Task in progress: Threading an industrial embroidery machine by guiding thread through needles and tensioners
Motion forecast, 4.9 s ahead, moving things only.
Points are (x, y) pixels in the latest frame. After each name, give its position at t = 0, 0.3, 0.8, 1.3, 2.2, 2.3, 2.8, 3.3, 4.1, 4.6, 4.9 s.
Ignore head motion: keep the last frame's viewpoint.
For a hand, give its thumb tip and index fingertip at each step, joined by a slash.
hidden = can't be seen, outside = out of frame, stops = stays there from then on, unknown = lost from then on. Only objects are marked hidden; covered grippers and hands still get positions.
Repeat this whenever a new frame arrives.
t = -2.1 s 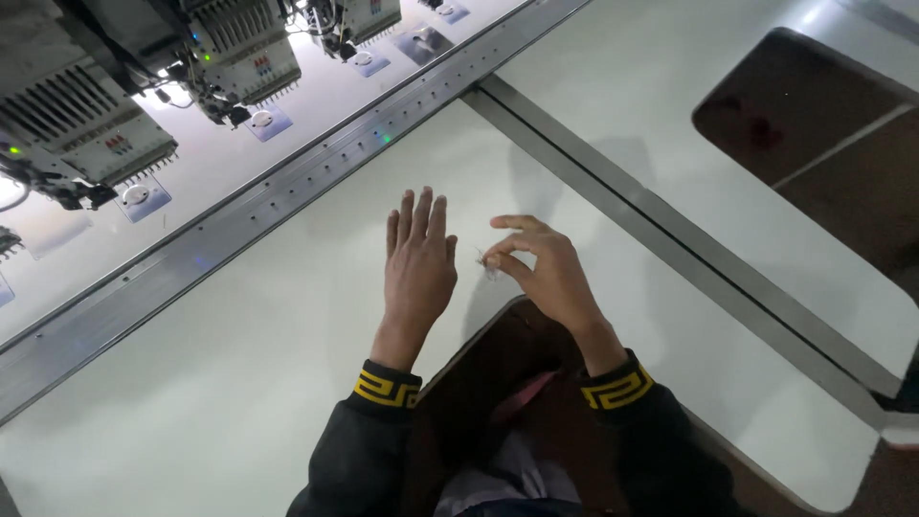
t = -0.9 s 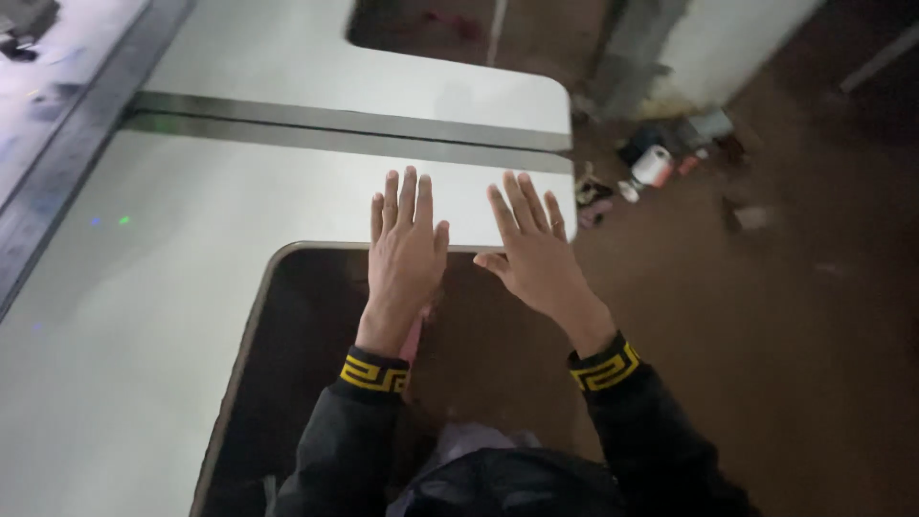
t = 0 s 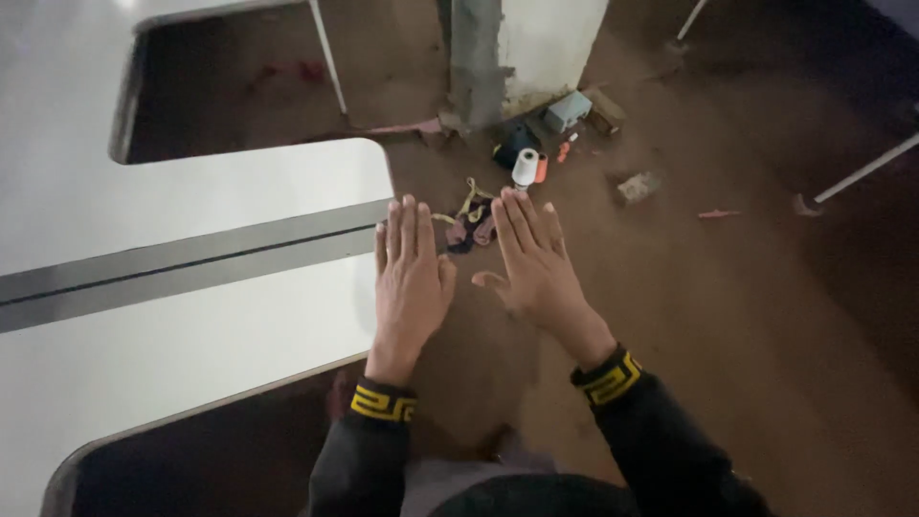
left hand: (444, 264)/(424, 209) (483, 193)/(448, 147) (455, 56)/(413, 25) outside outside outside outside outside outside outside outside
right hand: (468, 283)/(495, 204) (494, 219)/(516, 148) (458, 84)/(475, 27) (395, 17)/outside outside outside outside outside outside outside outside

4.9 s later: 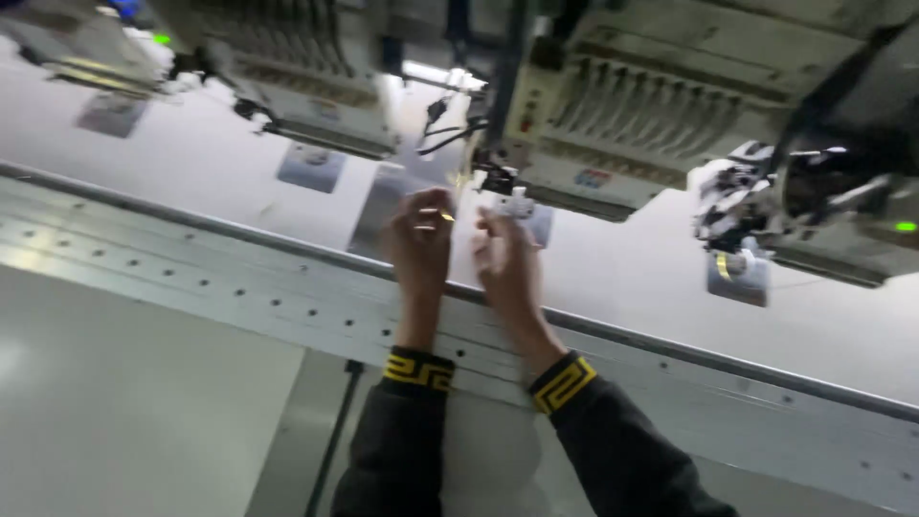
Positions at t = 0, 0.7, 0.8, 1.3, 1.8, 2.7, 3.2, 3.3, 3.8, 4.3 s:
thin gold embroidery thread: (447, 217) (445, 199) (446, 197) (462, 193) (453, 194) (460, 199) (454, 199) (456, 200) (464, 203) (465, 194)
left hand: (442, 212)/(445, 192) (438, 192)/(446, 194) (435, 195)/(441, 190) (451, 210)/(458, 185) (436, 191)/(438, 191) (440, 191)/(440, 193) (447, 192)/(445, 199) (445, 191)/(445, 200) (446, 189)/(447, 199) (457, 193)/(458, 201)
right hand: (477, 233)/(480, 208) (469, 195)/(456, 204) (472, 194)/(460, 200) (483, 184)/(469, 189) (472, 190)/(460, 192) (491, 185)/(475, 193) (462, 190)/(454, 195) (468, 193)/(463, 200) (484, 190)/(477, 203) (477, 192)/(470, 205)

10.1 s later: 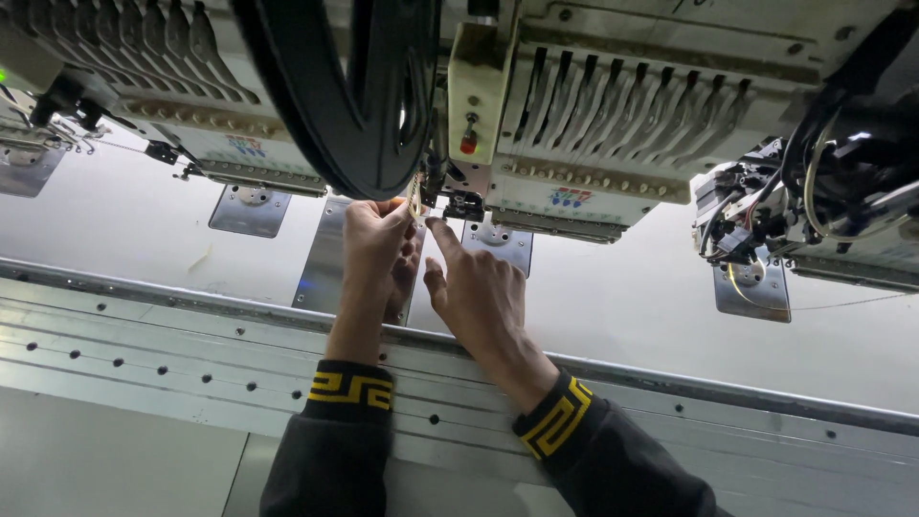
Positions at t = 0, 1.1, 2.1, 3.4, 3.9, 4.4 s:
right hand: (434, 266)/(431, 219) (429, 271)/(431, 215) (425, 278)/(427, 213) (421, 278)/(427, 210) stops

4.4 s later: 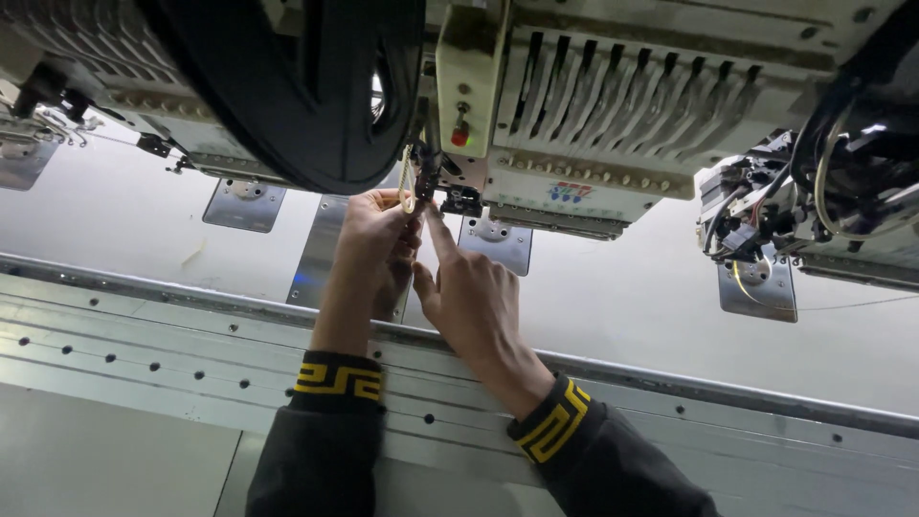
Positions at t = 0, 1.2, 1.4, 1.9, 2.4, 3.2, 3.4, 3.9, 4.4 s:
thin gold embroidery thread: (408, 203) (415, 200) (415, 200) (416, 197) (414, 197) (418, 198) (420, 198) (437, 217) (477, 222)
left hand: (423, 199)/(422, 206) (432, 196)/(432, 210) (435, 194)/(430, 215) (435, 193)/(429, 213) (435, 195)/(433, 209) (429, 194)/(435, 208) (433, 195)/(437, 206) (432, 196)/(429, 218) (466, 213)/(478, 202)
right hand: (419, 273)/(436, 200) (411, 265)/(453, 202) (409, 265)/(457, 202) (409, 264)/(455, 199) (410, 266)/(458, 204) (413, 259)/(458, 199) (418, 257)/(465, 202) (449, 252)/(439, 242) (473, 238)/(486, 223)

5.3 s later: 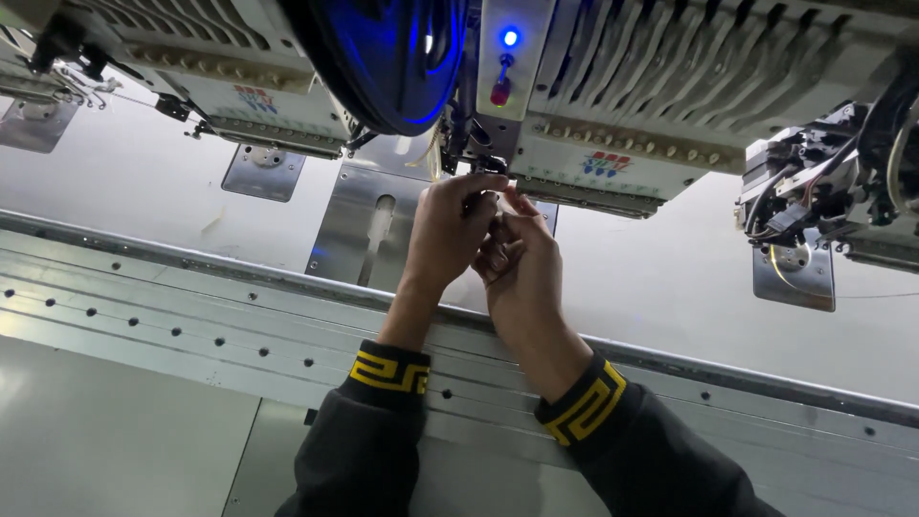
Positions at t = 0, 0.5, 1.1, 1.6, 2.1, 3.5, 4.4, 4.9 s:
left hand: (493, 198)/(513, 179) (494, 198)/(516, 179) (472, 191)/(484, 179) (486, 177)/(474, 180) (482, 179)/(467, 178) (485, 184)/(467, 181) (490, 178)/(473, 176) (498, 186)/(493, 180)

